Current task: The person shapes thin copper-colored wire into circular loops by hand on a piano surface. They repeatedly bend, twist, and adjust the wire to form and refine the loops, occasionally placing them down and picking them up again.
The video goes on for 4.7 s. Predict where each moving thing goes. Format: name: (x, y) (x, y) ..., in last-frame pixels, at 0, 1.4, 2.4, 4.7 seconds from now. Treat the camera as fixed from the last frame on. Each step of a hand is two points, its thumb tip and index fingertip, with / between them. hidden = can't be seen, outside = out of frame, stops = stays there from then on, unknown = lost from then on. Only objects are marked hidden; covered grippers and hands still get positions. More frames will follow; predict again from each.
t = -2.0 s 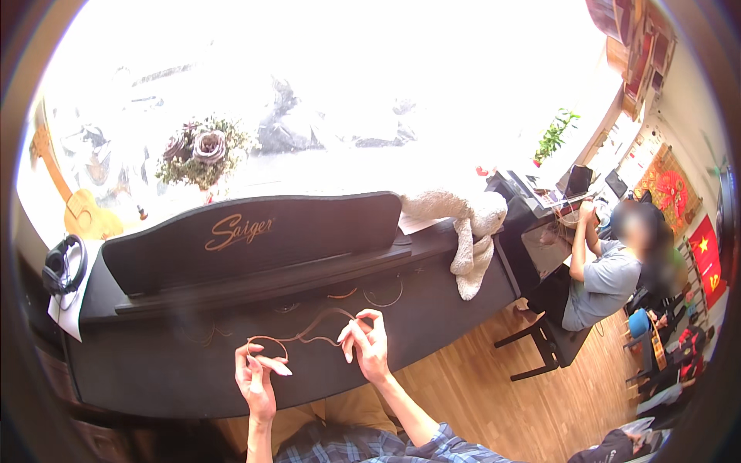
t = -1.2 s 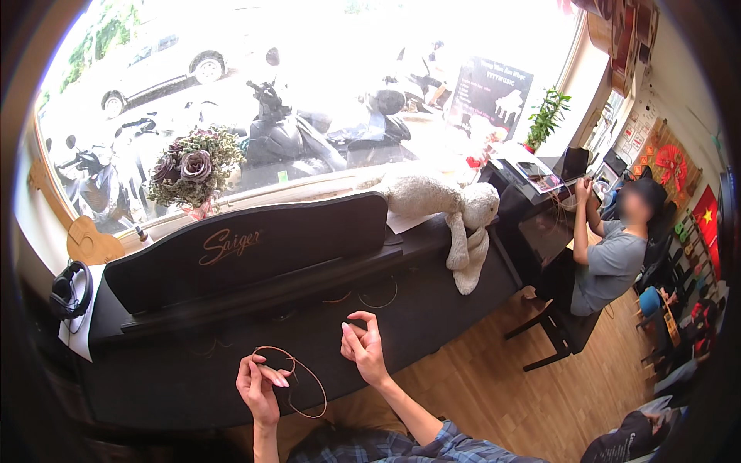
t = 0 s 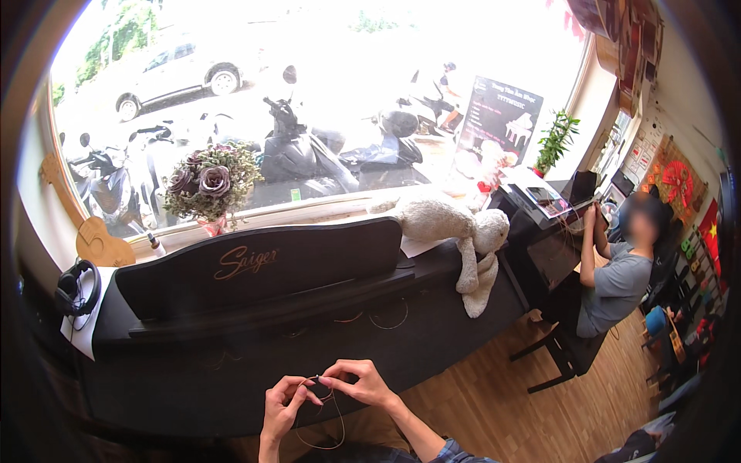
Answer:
copper-colored wire: (324, 399) (323, 393) (314, 391) (312, 388)
left hand: (304, 386)/(309, 383) (320, 397)/(317, 393) (311, 390)/(307, 389) (311, 390)/(306, 388)
right hand: (324, 380)/(322, 376) (332, 369)/(335, 371) stops

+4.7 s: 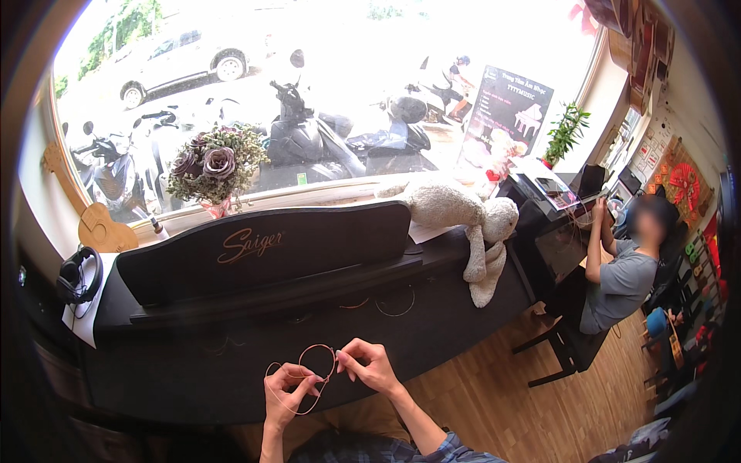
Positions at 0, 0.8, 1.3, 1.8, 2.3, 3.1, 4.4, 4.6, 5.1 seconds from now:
copper-colored wire: (315, 375) (315, 375) (312, 376) (309, 379) (307, 345) (331, 344) (307, 345) (311, 346) (317, 351)
left hand: (313, 377)/(309, 375) (313, 377)/(309, 375) (313, 377)/(309, 375) (309, 379)/(304, 377) (308, 350)/(309, 347) (313, 353)/(310, 352) (302, 345)/(291, 340) (305, 347)/(293, 342) (309, 348)/(296, 342)
right hand: (339, 354)/(340, 360) (338, 353)/(339, 359) (389, 379)/(382, 352) (514, 441)/(486, 448) (316, 359)/(317, 346) (324, 350)/(326, 344) (322, 351)/(321, 339) (323, 350)/(322, 342) (326, 345)/(327, 342)

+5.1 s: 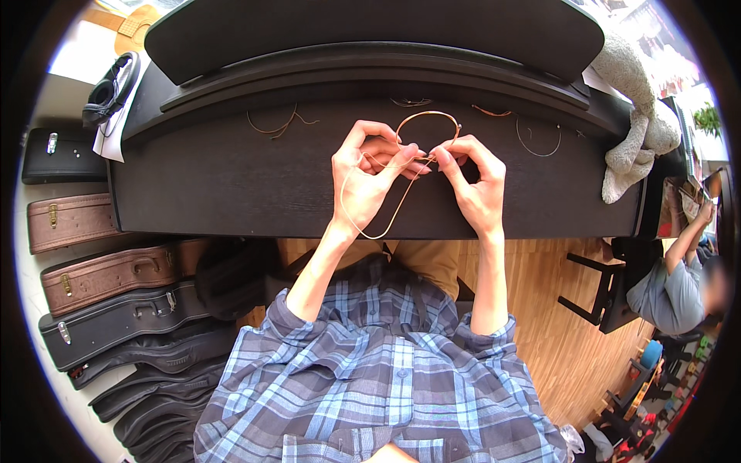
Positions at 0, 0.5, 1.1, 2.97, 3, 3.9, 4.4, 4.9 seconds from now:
copper-colored wire: (421, 156) (433, 153) (456, 147) (414, 162) (413, 163) (424, 185) stops
left hand: (413, 149)/(396, 135) (405, 142)/(404, 134) (393, 144)/(401, 142) (394, 140)/(396, 137) (392, 140)/(395, 139) (405, 146)/(412, 150) stops
right hand: (436, 151)/(438, 148) (447, 146)/(447, 143) (472, 140)/(469, 139) (439, 155)/(440, 137) (439, 155)/(441, 137) (434, 157)/(436, 133) (431, 156)/(435, 136) (428, 160)/(438, 133)

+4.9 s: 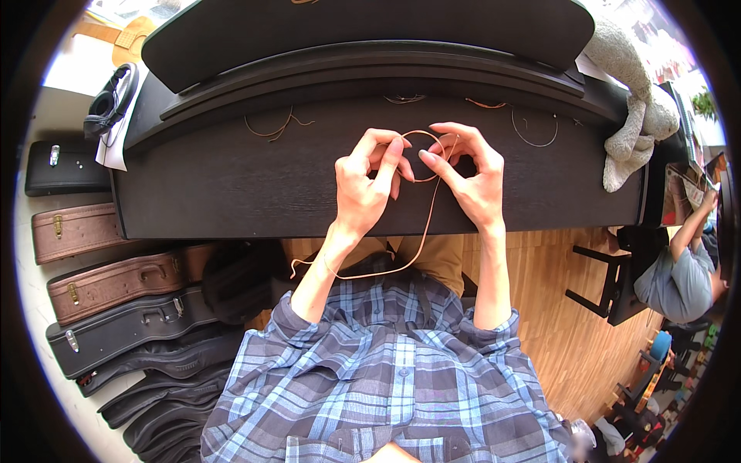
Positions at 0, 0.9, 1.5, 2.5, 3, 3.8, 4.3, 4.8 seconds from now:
copper-colored wire: (424, 178) (423, 177) (425, 174) (420, 181) (425, 175) (422, 174) (415, 162) (409, 152)
left hand: (398, 142)/(404, 145) (391, 138)/(397, 141) (400, 145)/(403, 145) (400, 142)/(403, 143) (403, 143)/(405, 145) (399, 140)/(401, 143) (382, 132)/(388, 134) (366, 131)/(374, 131)
right hand: (424, 155)/(433, 129) (434, 151)/(440, 130) (433, 145)/(427, 125) (423, 157)/(431, 133) (429, 153)/(440, 145) (460, 138)/(465, 139) (448, 141)/(469, 118) (431, 152)/(463, 109)

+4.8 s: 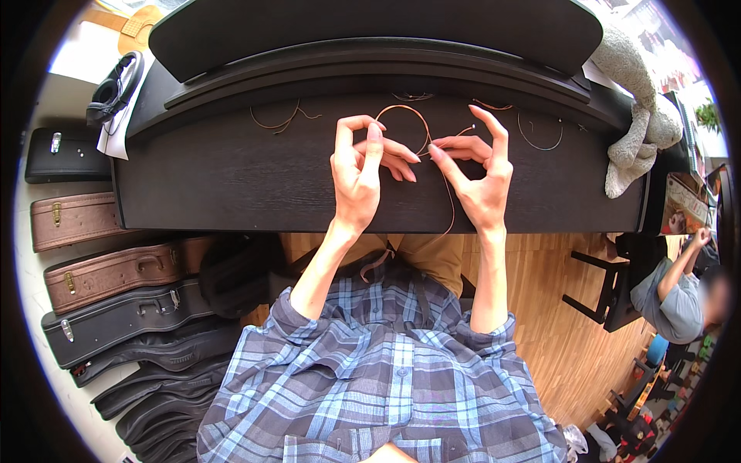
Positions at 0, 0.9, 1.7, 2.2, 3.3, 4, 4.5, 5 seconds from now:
copper-colored wire: (415, 150) (414, 164) (404, 177) (440, 141) (415, 131) (421, 143) (425, 149) (429, 150)
left hand: (372, 128)/(380, 128) (399, 139)/(379, 126) (412, 147)/(404, 134) (430, 160)/(419, 145) (413, 152)/(403, 142) (413, 142)/(416, 141) (417, 153)/(420, 152) (421, 157)/(422, 156)
right hand: (436, 151)/(470, 110) (441, 154)/(447, 138) (420, 184)/(421, 171) (444, 156)/(445, 135) (455, 153)/(453, 142) (433, 170)/(440, 157) (442, 160)/(470, 122) (445, 160)/(469, 127)

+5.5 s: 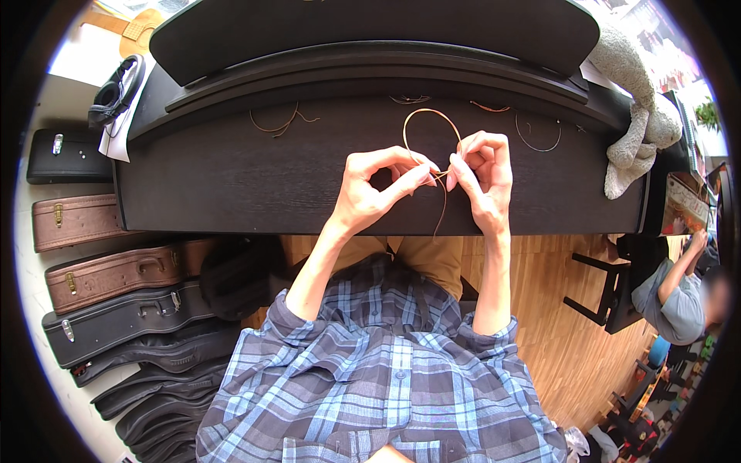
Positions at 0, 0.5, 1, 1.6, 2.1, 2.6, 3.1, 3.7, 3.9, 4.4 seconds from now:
copper-colored wire: (433, 156) (423, 157) (432, 154) (431, 155) (421, 163) (422, 157) (419, 153) (423, 155) (421, 154) (417, 150)
left hand: (424, 173)/(429, 166) (403, 152)/(415, 165) (416, 160)/(424, 167) (414, 162)/(417, 164) (404, 158)/(403, 172) (405, 144)/(399, 165) (398, 139)/(398, 160) (408, 144)/(407, 162) (401, 141)/(403, 157) (395, 137)/(398, 146)
right hand: (450, 162)/(466, 142) (430, 179)/(441, 161) (439, 166)/(452, 157) (443, 165)/(451, 160) (429, 180)/(439, 176) (428, 182)/(450, 145) (432, 173)/(457, 130) (428, 180)/(453, 134) (429, 177)/(454, 133) (436, 171)/(443, 163)

